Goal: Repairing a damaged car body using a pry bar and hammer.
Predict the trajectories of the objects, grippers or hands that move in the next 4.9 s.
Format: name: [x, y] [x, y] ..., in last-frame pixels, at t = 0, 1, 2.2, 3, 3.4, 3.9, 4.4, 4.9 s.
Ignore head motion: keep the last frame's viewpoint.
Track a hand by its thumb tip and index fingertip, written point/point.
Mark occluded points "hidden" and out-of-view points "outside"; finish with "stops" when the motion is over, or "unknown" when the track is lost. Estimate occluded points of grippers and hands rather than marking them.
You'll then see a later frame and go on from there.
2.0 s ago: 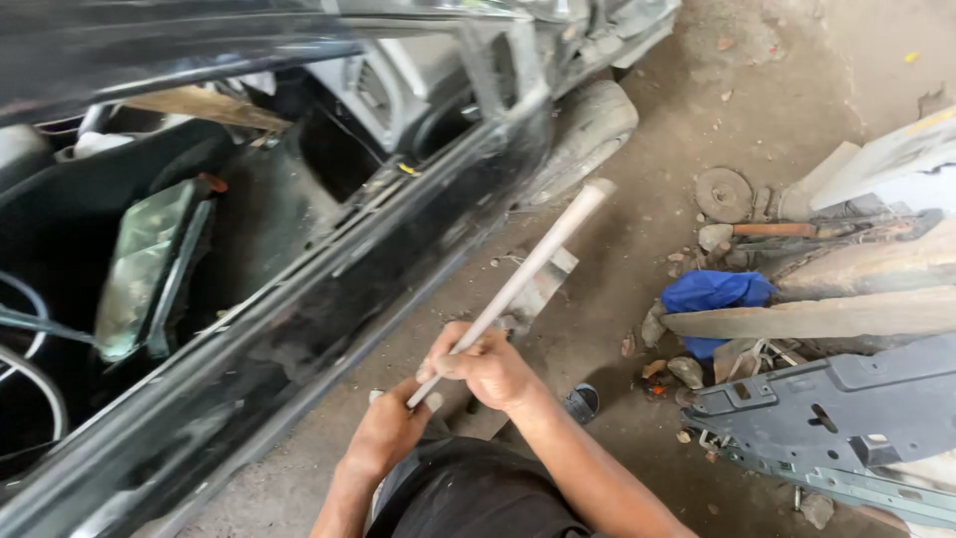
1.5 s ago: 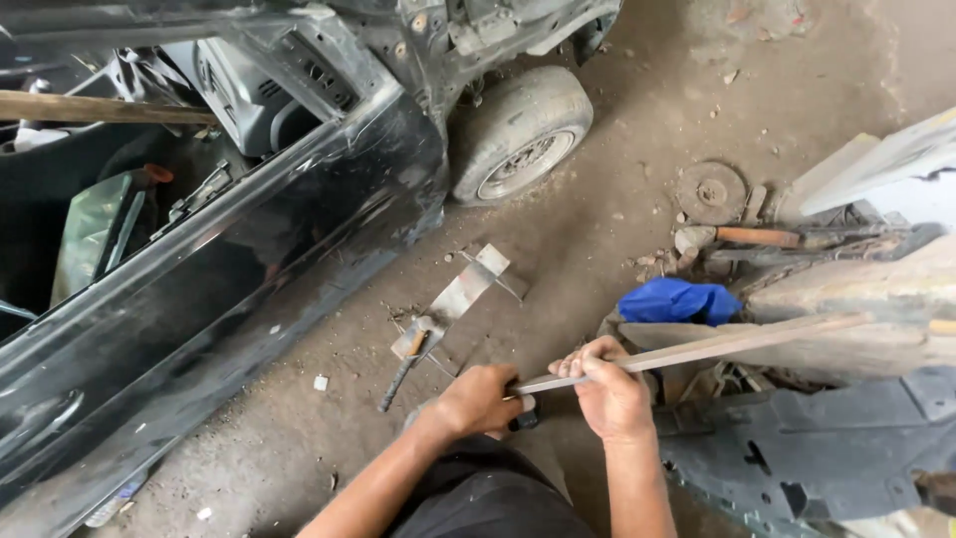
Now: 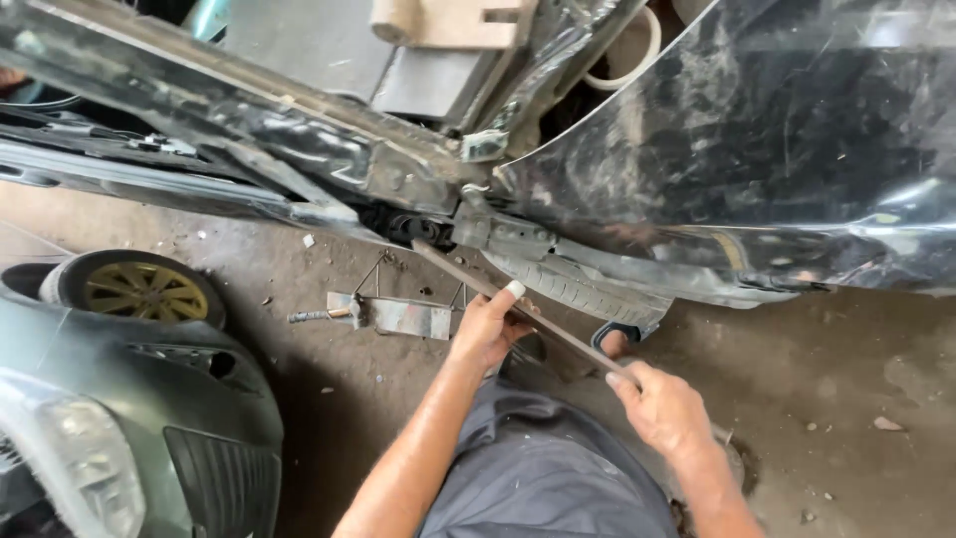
flat metal pry bar: [530, 315] [527, 259] [583, 255] [617, 349] [519, 356] [422, 369] [409, 408] [379, 398]
left hand: [516, 286]/[519, 290] [492, 238]/[497, 237] [505, 237]/[510, 235] [579, 378]/[581, 381] [452, 400]/[459, 405] [349, 380]/[355, 379] [211, 294]/[221, 285] [263, 338]/[271, 323]
right hand: [611, 378]/[622, 379] [595, 313]/[626, 296] [714, 305]/[731, 265] [711, 413]/[728, 403] [546, 392]/[560, 398] [432, 391]/[430, 402] [379, 417]/[378, 428] [353, 397]/[349, 409]

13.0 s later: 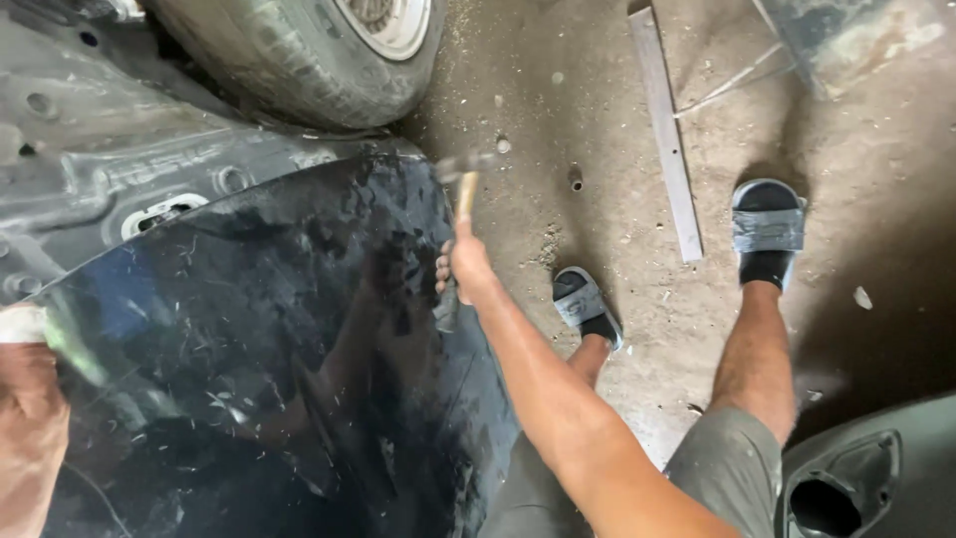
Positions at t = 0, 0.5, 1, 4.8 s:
ball-peen hammer with black grip: [459, 239] [455, 232] [448, 230] [465, 280]
right hand: [476, 212]/[455, 247] [478, 214]/[458, 235] [548, 204]/[507, 225] [468, 265]/[448, 292]

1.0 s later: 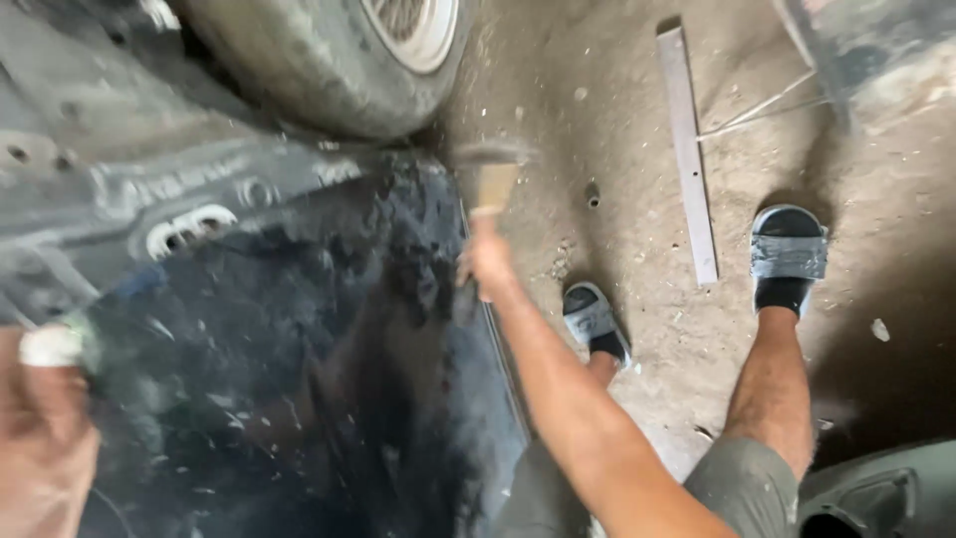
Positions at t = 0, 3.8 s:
ball-peen hammer with black grip: [481, 227] [492, 277]
right hand: [585, 207]/[540, 225] [496, 263]/[475, 289]

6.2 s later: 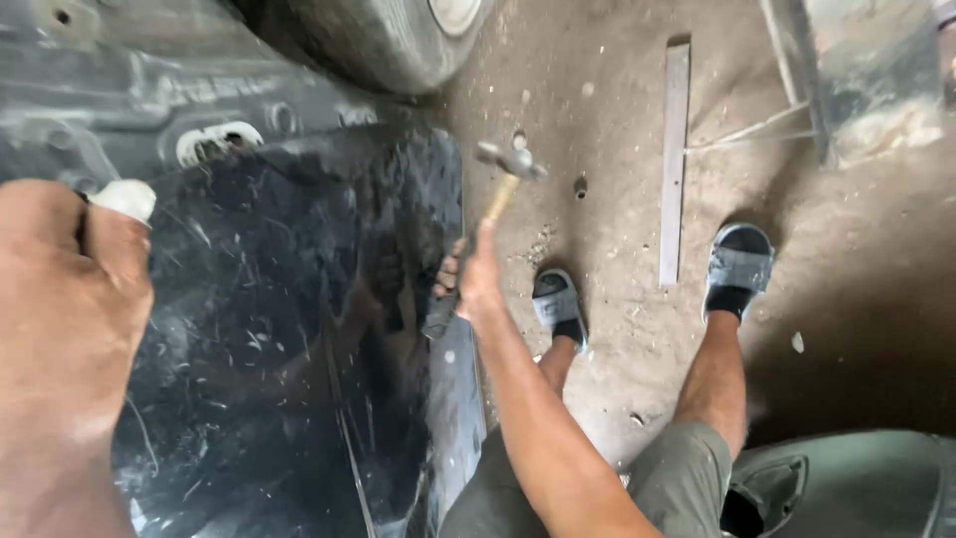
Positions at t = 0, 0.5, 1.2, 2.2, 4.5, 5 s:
ball-peen hammer with black grip: [478, 239] [496, 247] [455, 244] [457, 221] [483, 209] [455, 237]
black car door: [291, 359] [313, 351] [312, 334] [316, 327] hidden hidden
left hand: [126, 226]/[98, 271] [121, 243]/[103, 306] [111, 213]/[103, 275] [121, 247]/[96, 310] unknown
right hand: [489, 227]/[461, 259] [500, 227]/[479, 259] [469, 222]/[443, 261] [464, 214]/[440, 254] [500, 198]/[467, 226] [460, 215]/[435, 253]

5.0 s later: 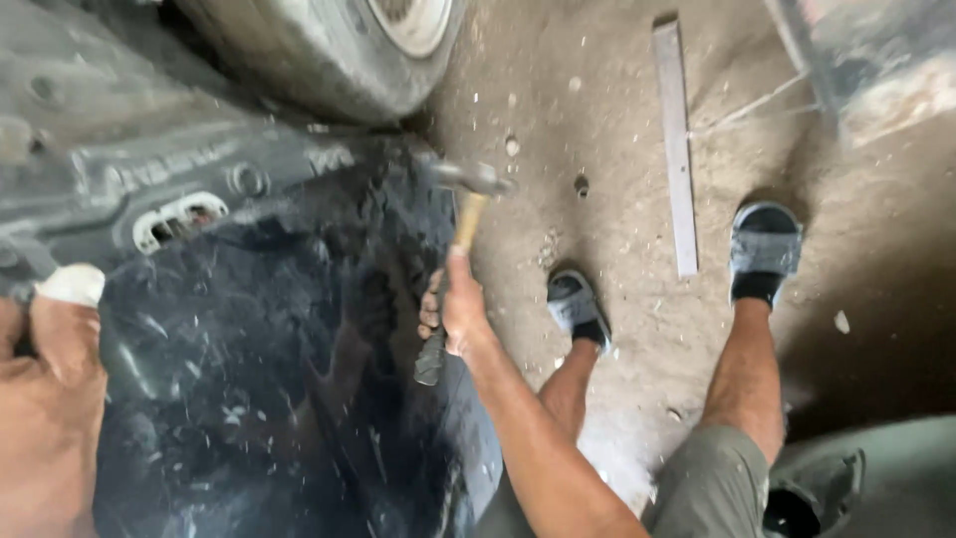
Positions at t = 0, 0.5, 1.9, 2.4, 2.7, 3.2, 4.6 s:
ball-peen hammer with black grip: [456, 266] [470, 281] [478, 311] [607, 303] [645, 346] [652, 332] [517, 251]
black car door: hidden hidden outside outside outside outside [331, 436]
right hand: [460, 244]/[437, 282] [468, 263]/[459, 305] [478, 296]/[474, 324] [599, 276]/[592, 301] [630, 315]/[628, 339] [640, 311]/[635, 333] [513, 271]/[512, 269]

